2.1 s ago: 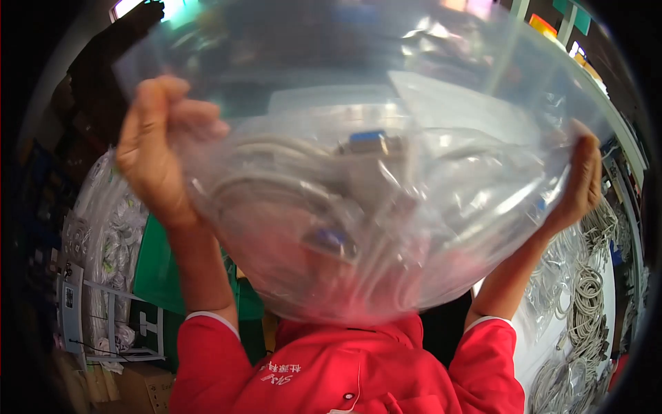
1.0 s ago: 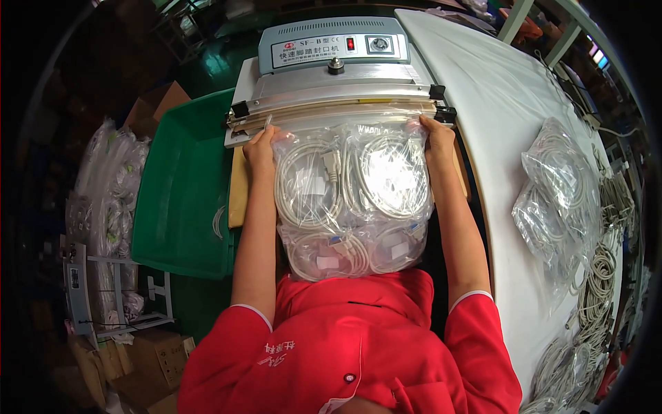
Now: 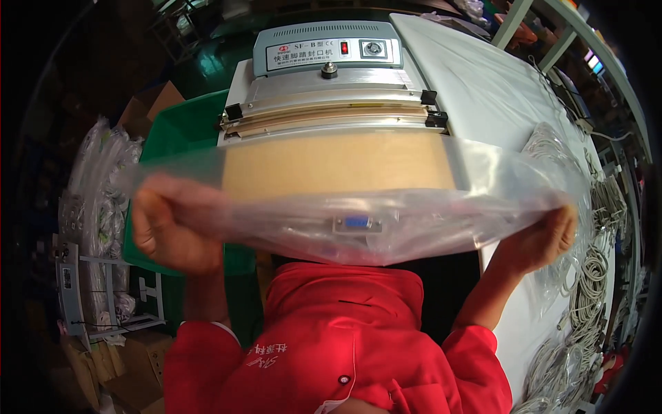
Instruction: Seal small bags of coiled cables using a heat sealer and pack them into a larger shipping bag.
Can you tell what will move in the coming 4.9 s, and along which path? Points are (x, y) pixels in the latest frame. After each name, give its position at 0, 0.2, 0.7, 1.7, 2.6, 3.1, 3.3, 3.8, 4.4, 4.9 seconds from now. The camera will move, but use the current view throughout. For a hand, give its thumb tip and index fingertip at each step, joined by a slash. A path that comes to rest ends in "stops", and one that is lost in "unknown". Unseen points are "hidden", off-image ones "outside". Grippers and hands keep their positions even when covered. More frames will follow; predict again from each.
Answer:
large clear plastic bag of coiled cables: (352, 215) (366, 343) (339, 219) (336, 221) (333, 146) (357, 89) (343, 88) (353, 94) (334, 110) (338, 217)
left hand: (140, 207)/(164, 203) (28, 217)/(54, 235) (255, 121)/(264, 124) (251, 132)/(258, 134) (179, 56)/(201, 56) (175, 39)/(204, 29) (167, 43)/(195, 33) (163, 56)/(192, 42) (88, 115)/(123, 84) (208, 90)/(228, 93)

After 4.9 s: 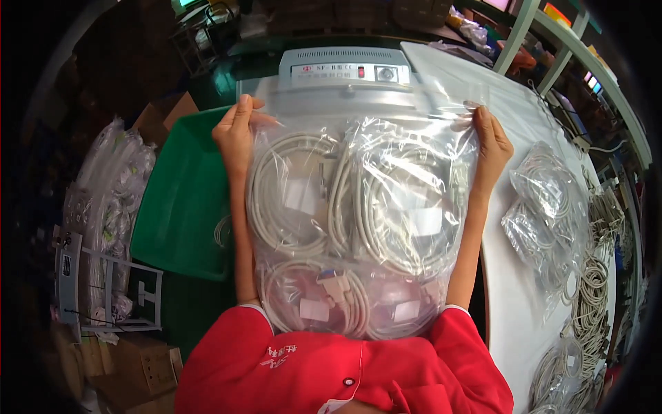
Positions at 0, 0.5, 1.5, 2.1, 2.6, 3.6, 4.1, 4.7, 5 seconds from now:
large clear plastic bag of coiled cables: (354, 219) (348, 238) (345, 235) (344, 235) (344, 206) (346, 218) (348, 221) (354, 188) (375, 106)
left hand: (243, 95)/(259, 101) (276, 143)/(285, 150) (268, 144)/(276, 147) (269, 143)/(277, 148) (253, 109)/(263, 116) (273, 141)/(280, 146) (274, 145)/(280, 148) (252, 110)/(268, 118) outside/(218, 3)
right hand: (485, 111)/(476, 104) (425, 146)/(421, 143) (418, 142)/(415, 145) (416, 139)/(413, 141) (452, 109)/(447, 111) (417, 145)/(414, 147) (415, 145)/(413, 145) (467, 132)/(461, 131) (562, 49)/(546, 39)

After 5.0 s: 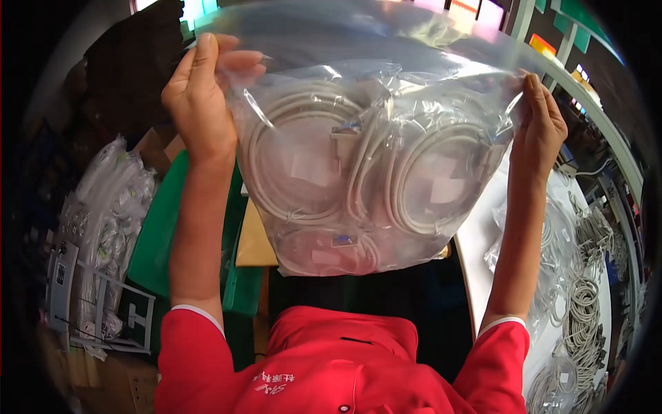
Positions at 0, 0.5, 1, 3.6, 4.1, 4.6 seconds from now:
large clear plastic bag of coiled cables: (370, 155) (376, 158) (374, 152) (411, 190) (407, 194) (391, 161)
left hand: (210, 42)/(240, 49) (258, 82)/(281, 87) (256, 91)/(279, 94) unknown
right hand: (538, 87)/(524, 79) (505, 113)/(492, 106) (493, 118)/(477, 109) (477, 120)/(467, 129) (473, 122)/(465, 129) (502, 137)/(483, 133)

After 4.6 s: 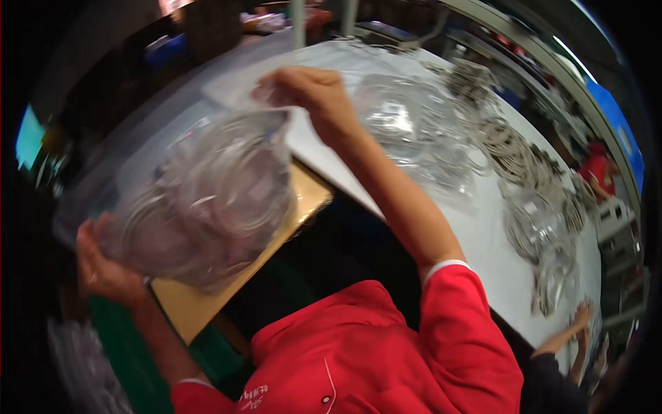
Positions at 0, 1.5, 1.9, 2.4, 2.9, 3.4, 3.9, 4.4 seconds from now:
large clear plastic bag of coiled cables: (197, 186) (254, 286) stops
left hand: (78, 245)/(83, 226) (152, 266)/(157, 263) (154, 273)/(158, 268) (151, 273)/(155, 268) (149, 275)/(154, 272) stops
right hand: (282, 72)/(263, 84) (245, 172)/(244, 175) (244, 175)/(241, 179) (248, 169)/(246, 172) (248, 168)/(246, 170) stops

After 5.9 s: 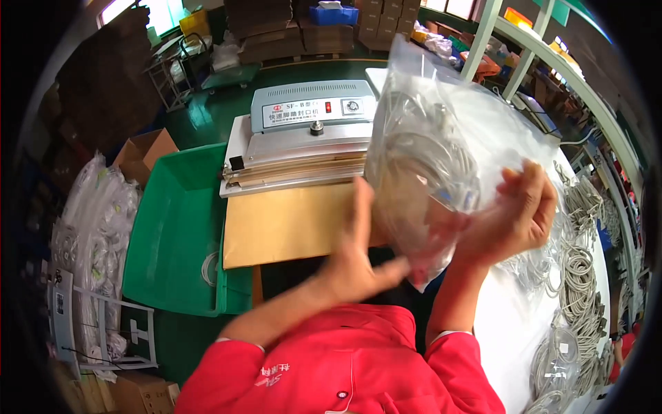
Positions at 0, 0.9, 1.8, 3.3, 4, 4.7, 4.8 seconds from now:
large clear plastic bag of coiled cables: (440, 160) (334, 150) (362, 140) (353, 144) stops
left hand: (402, 241)/(356, 170) (288, 205)/(284, 171) (225, 107)/(242, 102) (232, 78)/(246, 78) (209, 61)/(227, 56) (226, 84)/(245, 78) (224, 83)/(244, 79)
right hand: (528, 166)/(521, 159) (420, 108)/(404, 102) (477, 99)/(464, 93) (472, 95)/(459, 86) (468, 92)/(454, 85) (494, 87)/(485, 76) (492, 86)/(480, 73)

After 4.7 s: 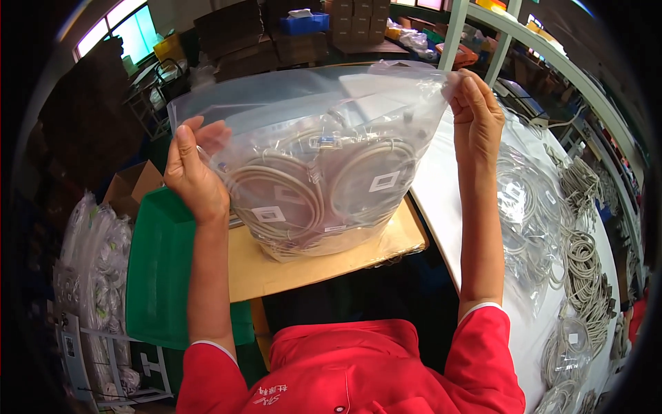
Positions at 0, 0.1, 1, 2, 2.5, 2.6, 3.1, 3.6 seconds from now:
large clear plastic bag of coiled cables: (321, 171) (320, 171) (304, 182) (330, 281) stops
left hand: (180, 131)/(201, 120) (179, 131)/(200, 121) (128, 146)/(158, 136) (241, 210)/(250, 212) (237, 212)/(247, 213) (237, 213)/(246, 214) (236, 213)/(245, 213) (232, 214)/(242, 215)
right hand: (470, 84)/(459, 72) (469, 82)/(453, 70) (497, 96)/(475, 85) (386, 182)/(382, 182) (376, 182)/(372, 183) stops

